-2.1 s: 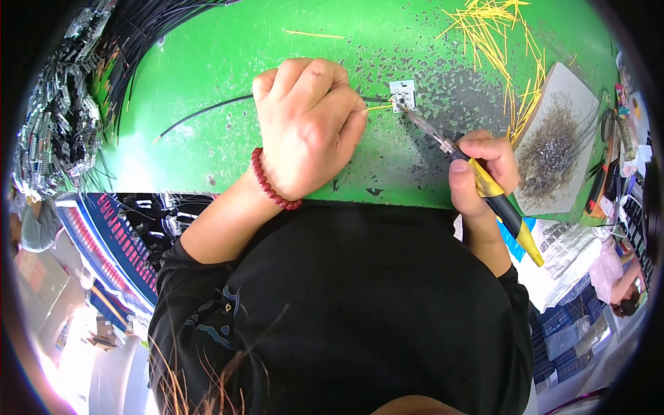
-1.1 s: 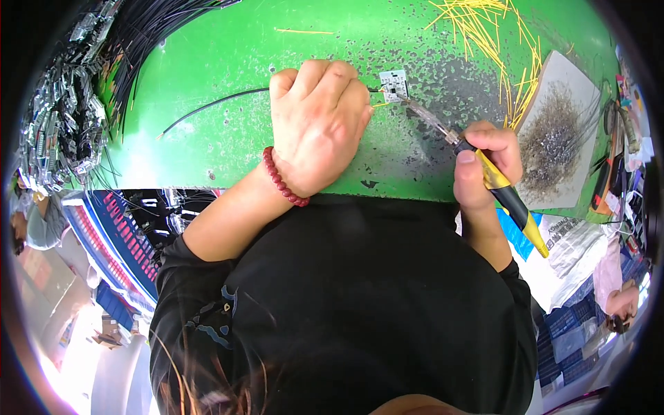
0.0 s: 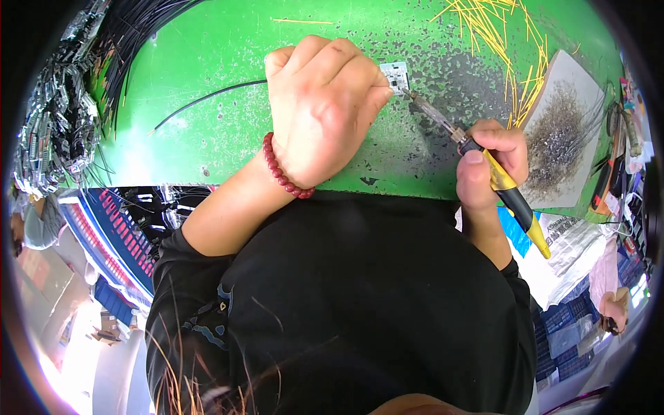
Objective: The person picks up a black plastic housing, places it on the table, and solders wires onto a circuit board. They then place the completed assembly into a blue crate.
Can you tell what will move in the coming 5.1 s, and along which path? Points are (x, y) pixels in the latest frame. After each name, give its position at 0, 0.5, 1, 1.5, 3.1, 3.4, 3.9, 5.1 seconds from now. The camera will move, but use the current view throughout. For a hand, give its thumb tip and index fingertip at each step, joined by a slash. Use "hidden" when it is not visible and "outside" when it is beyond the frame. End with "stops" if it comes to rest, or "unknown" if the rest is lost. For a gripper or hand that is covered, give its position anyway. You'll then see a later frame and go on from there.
yellow and black soldering iron: (488, 164) (486, 162) (480, 167) (475, 165) (494, 161) (487, 162) (495, 139) (490, 120)
left hand: (375, 85)/(374, 84) (372, 96)/(369, 92) (369, 90)/(366, 97) unknown
right hand: (462, 154)/(479, 139) (459, 154)/(477, 136) (452, 156)/(472, 137) (444, 150)/(464, 136) (471, 145)/(485, 133) (460, 146)/(477, 136) (475, 136)/(492, 94) (464, 83)/(467, 60)

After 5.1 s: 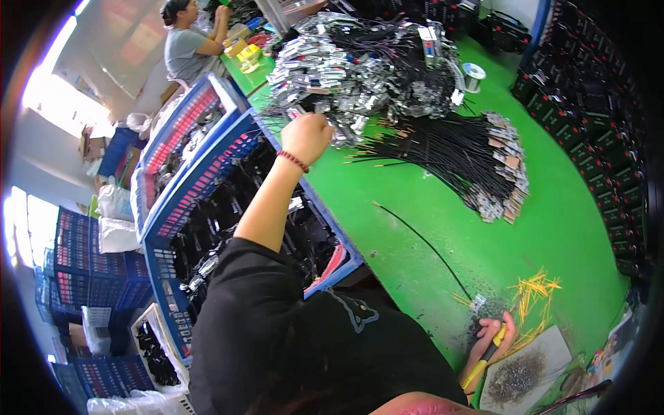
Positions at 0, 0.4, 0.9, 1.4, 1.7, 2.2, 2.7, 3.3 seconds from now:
yellow and black soldering iron: (494, 344) (492, 344) (491, 344) (502, 361) (555, 354) (529, 356) (506, 324) (492, 330)
long silver and black module with black wires: hidden (295, 112) (294, 116) (348, 168) (563, 286) (542, 295) (485, 209) (447, 217)
left hand: (331, 128)/(323, 131) (309, 115)/(284, 112) (306, 117)/(286, 118) (347, 162)/(349, 152) (532, 267)/(546, 262) (545, 283)/(540, 277) (482, 195)/(476, 193) (478, 300)/(493, 293)
right hand: (496, 321)/(505, 312) (495, 321)/(503, 310) (494, 320)/(502, 310) (502, 341)/(511, 333) (525, 324)/(572, 318) (514, 327)/(538, 331) (504, 315)/(510, 305) (481, 311)/(494, 304)

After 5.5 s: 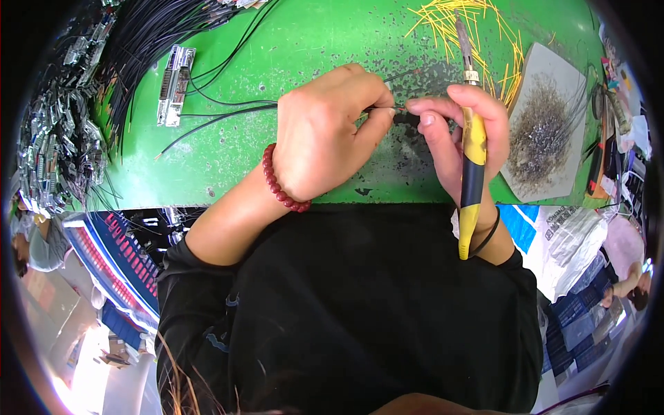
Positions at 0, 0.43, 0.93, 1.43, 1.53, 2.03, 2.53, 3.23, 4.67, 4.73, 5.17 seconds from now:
yellow and black soldering iron: (473, 137) (480, 139) (466, 129) (458, 125) (462, 123) (488, 135) (555, 212) (567, 215) (491, 153) (490, 152) (486, 150)
left hand: (382, 110)/(379, 107) (381, 109)/(375, 109) (381, 125)/(378, 123) (383, 120)/(380, 119) (385, 123)/(380, 120) (379, 119)/(375, 118) (362, 96)/(368, 94) (362, 93)/(361, 92) (378, 93)/(376, 90) stops
right hand: (426, 116)/(447, 87) (429, 116)/(452, 88) (418, 108)/(440, 75) (400, 112)/(422, 70) (401, 112)/(423, 70) (442, 105)/(466, 77) (560, 197)/(549, 159) (569, 193)/(569, 189) (474, 134)/(475, 123) (471, 135)/(474, 123) (466, 136)/(470, 121)

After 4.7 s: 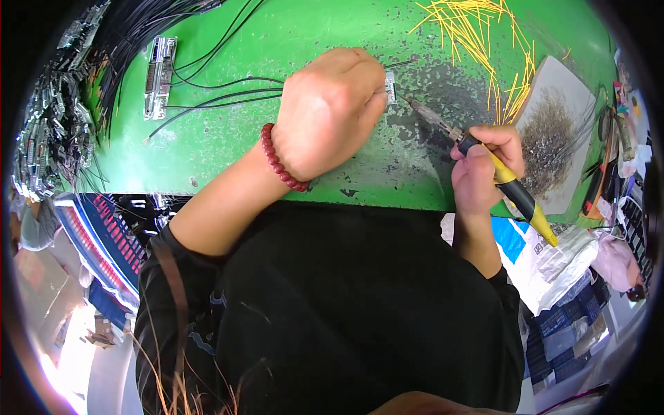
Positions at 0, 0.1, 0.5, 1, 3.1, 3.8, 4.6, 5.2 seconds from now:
yellow and black soldering iron: (490, 166) (489, 165) (484, 162) (486, 163) (486, 163) (487, 162) (478, 102) (500, 137)
right hand: (474, 144)/(477, 132) (471, 145)/(475, 132) (465, 145)/(471, 129) (472, 147)/(475, 131) (465, 144)/(476, 131) (469, 143)/(474, 127) (433, 71)/(445, 39) (433, 96)/(476, 67)

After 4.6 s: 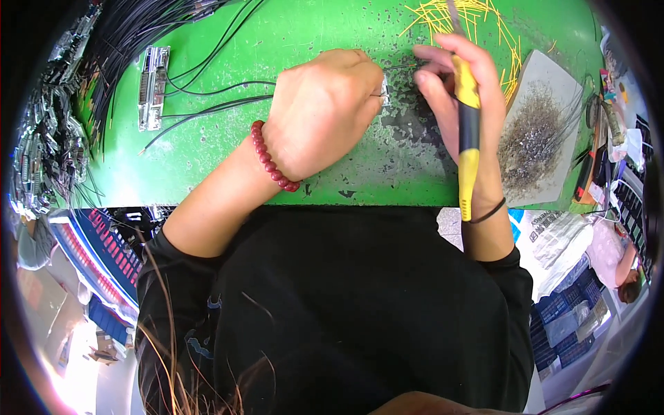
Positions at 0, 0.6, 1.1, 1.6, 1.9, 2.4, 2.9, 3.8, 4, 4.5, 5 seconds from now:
yellow and black soldering iron: (466, 99) (489, 131) (473, 122) (475, 123) (486, 147) (469, 154) (475, 153) (467, 150) (473, 151) (477, 146) (480, 149)
left hand: (370, 95)/(367, 90) (372, 87)/(371, 82) (372, 98)/(371, 95) (357, 95)/(356, 93) (354, 95)/(354, 94) (356, 92)/(353, 93) (357, 90)/(354, 92) (357, 87)/(349, 88) (357, 87)/(350, 88) (356, 90)/(350, 91) outside
right hand: (421, 71)/(432, 39) (423, 96)/(463, 66) (406, 95)/(439, 55) (445, 94)/(444, 62) (494, 142)/(462, 86) (443, 140)/(454, 124) (453, 144)/(462, 125) (433, 138)/(446, 121) (448, 142)/(459, 124) (451, 133)/(469, 112) (452, 137)/(470, 108)

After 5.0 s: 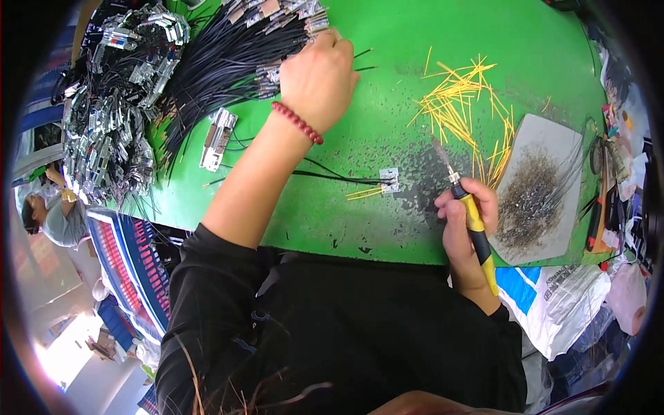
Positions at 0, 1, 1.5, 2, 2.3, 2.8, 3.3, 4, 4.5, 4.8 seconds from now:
yellow and black soldering iron: (470, 213) (470, 212) (449, 191) (456, 202) (452, 196) (449, 195) (448, 203) (458, 196) (467, 243) (465, 240)
long silver and black module with black wires: (218, 139) (218, 140) (228, 141) stops
left hand: (352, 74)/(344, 56) (366, 130)/(362, 122) (374, 171)/(369, 160) (380, 172)/(376, 164) (381, 174)/(376, 168) (378, 175)/(374, 171) (378, 175)/(373, 172) (374, 173)/(370, 172) stops
right hand: (446, 204)/(463, 180) (456, 191)/(459, 169) (407, 170)/(424, 142) (417, 180)/(436, 157) (415, 175)/(431, 150) (413, 172)/(425, 150) (420, 180)/(432, 158) (433, 171)/(442, 143) (449, 241)/(462, 207) (443, 238)/(464, 211)

